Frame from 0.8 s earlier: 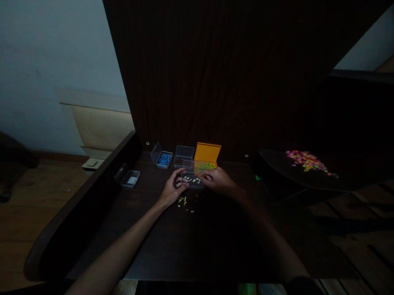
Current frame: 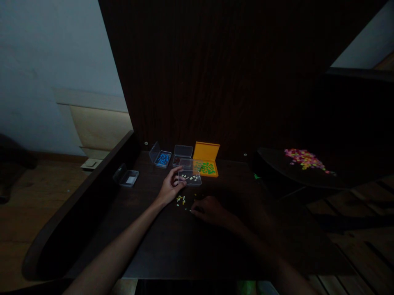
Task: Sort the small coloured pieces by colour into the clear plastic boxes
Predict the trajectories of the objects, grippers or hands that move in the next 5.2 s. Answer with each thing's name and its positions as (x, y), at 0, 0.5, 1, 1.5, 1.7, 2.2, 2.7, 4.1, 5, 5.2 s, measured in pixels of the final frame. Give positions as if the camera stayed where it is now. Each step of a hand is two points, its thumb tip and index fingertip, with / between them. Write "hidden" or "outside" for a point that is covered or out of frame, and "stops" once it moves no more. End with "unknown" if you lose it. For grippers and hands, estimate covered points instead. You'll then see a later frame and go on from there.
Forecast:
right hand: (193, 213)/(192, 212) (194, 179)/(194, 179) (192, 176)/(191, 177) (189, 198)/(186, 198) (187, 199)/(183, 197) (189, 202)/(187, 199) (194, 180)/(192, 180) (189, 204)/(187, 204) (185, 182)/(183, 183) (187, 182)/(184, 182)

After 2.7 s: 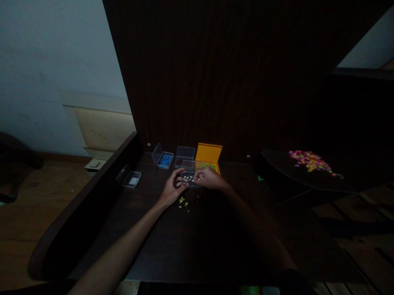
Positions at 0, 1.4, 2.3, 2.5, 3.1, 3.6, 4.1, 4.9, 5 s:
right hand: (197, 182)/(195, 181) (191, 206)/(189, 206) (188, 184)/(185, 185) (189, 184)/(186, 184) (185, 198)/(182, 197) (185, 199)/(182, 198) (185, 199)/(183, 199) (188, 202)/(186, 200) (189, 202)/(187, 199)

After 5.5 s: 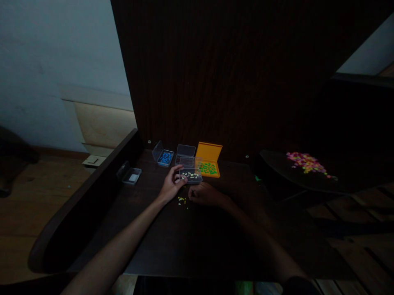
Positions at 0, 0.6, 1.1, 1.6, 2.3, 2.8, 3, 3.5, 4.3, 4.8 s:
left hand: (188, 180)/(183, 167) (188, 180)/(183, 167) (188, 180)/(183, 168) (190, 181)/(185, 168) (193, 187)/(189, 171) stops
right hand: (192, 200)/(190, 199) (197, 208)/(196, 205) (197, 207)/(196, 206) (194, 197)/(196, 196) (193, 184)/(192, 182) (192, 185)/(190, 184) (191, 207)/(190, 205) (188, 209)/(187, 208) (193, 185)/(191, 185) (196, 184)/(194, 183)

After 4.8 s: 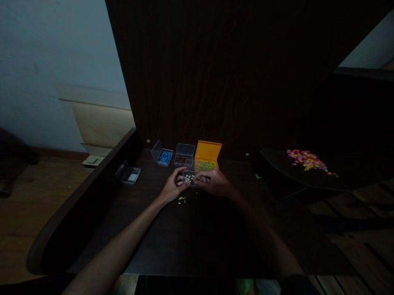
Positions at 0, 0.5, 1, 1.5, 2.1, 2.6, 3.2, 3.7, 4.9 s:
right hand: (196, 183)/(193, 182) (181, 206)/(181, 205) (180, 204)/(181, 204) (197, 180)/(195, 180) (193, 181)/(192, 183) (195, 181)/(188, 182) (187, 198)/(185, 197) (182, 201)/(181, 200) (181, 204)/(179, 202)

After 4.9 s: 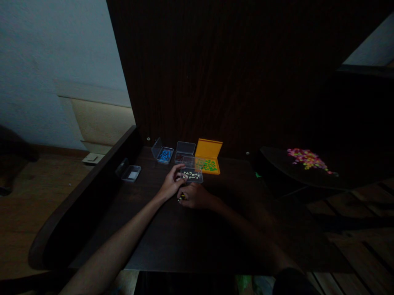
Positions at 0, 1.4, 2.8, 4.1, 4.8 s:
right hand: (181, 202)/(179, 200) (180, 204)/(179, 200) (199, 183)/(196, 184) (204, 178)/(196, 177) (206, 179)/(199, 179)

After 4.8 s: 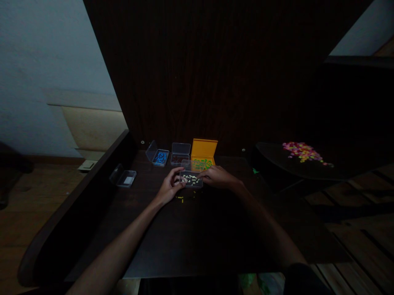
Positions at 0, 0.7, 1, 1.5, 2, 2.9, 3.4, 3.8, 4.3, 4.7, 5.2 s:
clear plastic box of white pieces: (191, 177) (192, 178) (190, 176) (192, 175) (193, 174) (132, 164) (129, 157) (126, 155) (139, 156) stops
left hand: (187, 183)/(184, 169) (186, 184)/(185, 169) (182, 182)/(183, 168) (183, 182)/(182, 168) (188, 186)/(187, 181) (139, 175)/(134, 175) (136, 164)/(131, 165) (136, 163)/(130, 162) (145, 164)/(141, 162) (147, 163)/(144, 161) (148, 162)/(145, 161)
right hand: (203, 179)/(196, 180) (203, 179)/(196, 179) (205, 176)/(203, 169) (202, 187)/(209, 162) (204, 185)/(207, 163) (205, 187)/(204, 176) (205, 187)/(203, 178) (206, 187)/(203, 179) stops

